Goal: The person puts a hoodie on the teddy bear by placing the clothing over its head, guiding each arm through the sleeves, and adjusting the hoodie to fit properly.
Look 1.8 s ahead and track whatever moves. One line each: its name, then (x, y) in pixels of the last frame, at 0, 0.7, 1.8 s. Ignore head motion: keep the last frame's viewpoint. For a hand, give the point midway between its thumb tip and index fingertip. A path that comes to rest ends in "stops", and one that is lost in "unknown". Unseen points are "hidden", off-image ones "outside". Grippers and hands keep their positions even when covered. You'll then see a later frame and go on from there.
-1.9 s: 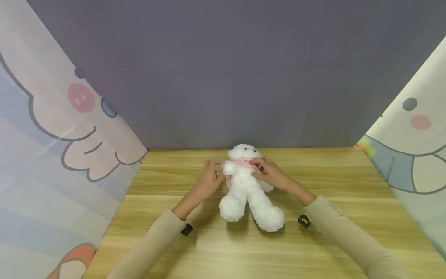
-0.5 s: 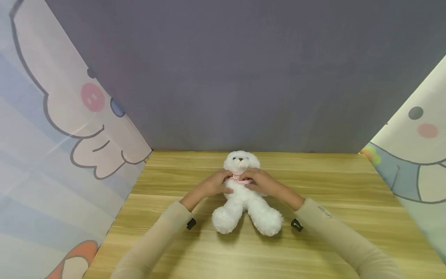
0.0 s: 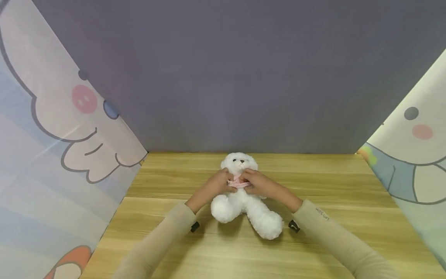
right hand: (244, 189) (253, 188) (258, 194)

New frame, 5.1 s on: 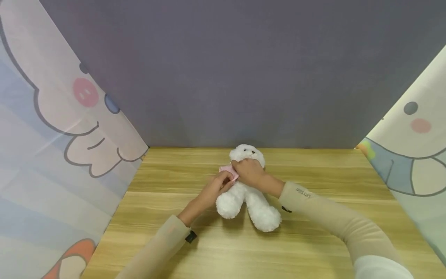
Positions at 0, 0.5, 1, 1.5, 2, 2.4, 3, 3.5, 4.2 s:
white teddy bear: (245, 187) (247, 186) (246, 188) (246, 189) (245, 189) (245, 188) (240, 187) (235, 189) (230, 188)
left hand: (232, 185) (221, 174) (220, 174) (223, 178) (216, 176) (230, 192) (222, 197) (216, 202) (228, 178)
right hand: (235, 173) (239, 183) (234, 189) (232, 189) (234, 196) (233, 188) (257, 183) (250, 182) (240, 178)

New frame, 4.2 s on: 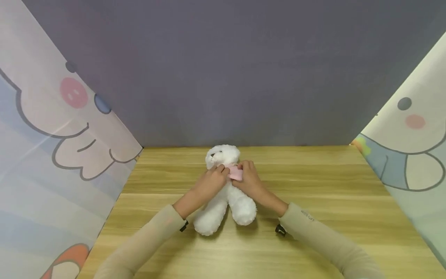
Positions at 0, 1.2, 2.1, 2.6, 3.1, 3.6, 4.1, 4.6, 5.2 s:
left hand: (223, 177) (232, 187) (225, 184) (227, 172) (229, 172) (228, 173) (227, 174) (228, 177) (230, 183)
right hand: (235, 177) (240, 180) (237, 176) (236, 187) (246, 171) (240, 174) (242, 172) stops

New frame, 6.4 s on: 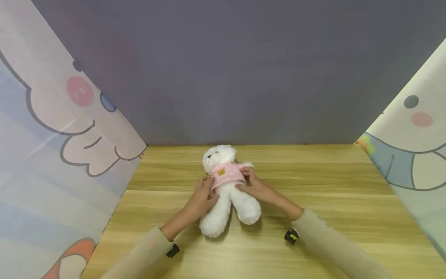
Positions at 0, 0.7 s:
white teddy bear: (227, 187) (232, 177)
pink toy hoodie: (227, 175) (232, 167)
left hand: (216, 189) (225, 182)

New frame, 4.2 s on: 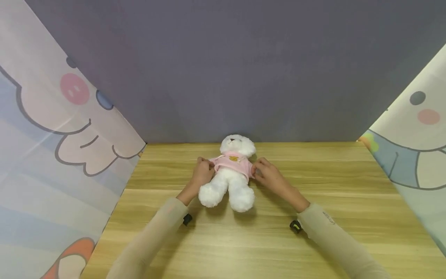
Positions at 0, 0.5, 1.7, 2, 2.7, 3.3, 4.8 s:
white teddy bear: (231, 171) (229, 171) (232, 166) (232, 171) (232, 175) (239, 176) (238, 192)
pink toy hoodie: (232, 164) (231, 161) (236, 159) (235, 162) (233, 167) (237, 167) (240, 184)
left hand: (213, 169) (213, 162) (217, 153) (213, 158) (208, 168) (212, 169) (224, 180)

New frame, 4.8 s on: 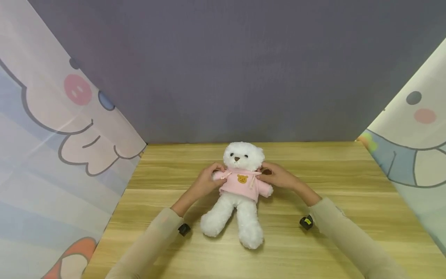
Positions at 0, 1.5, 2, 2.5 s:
pink toy hoodie: (240, 183) (241, 179) (243, 173) (239, 178)
left hand: (225, 179) (229, 197) (231, 178) (230, 190)
right hand: (259, 178) (258, 186) (254, 177) (250, 186)

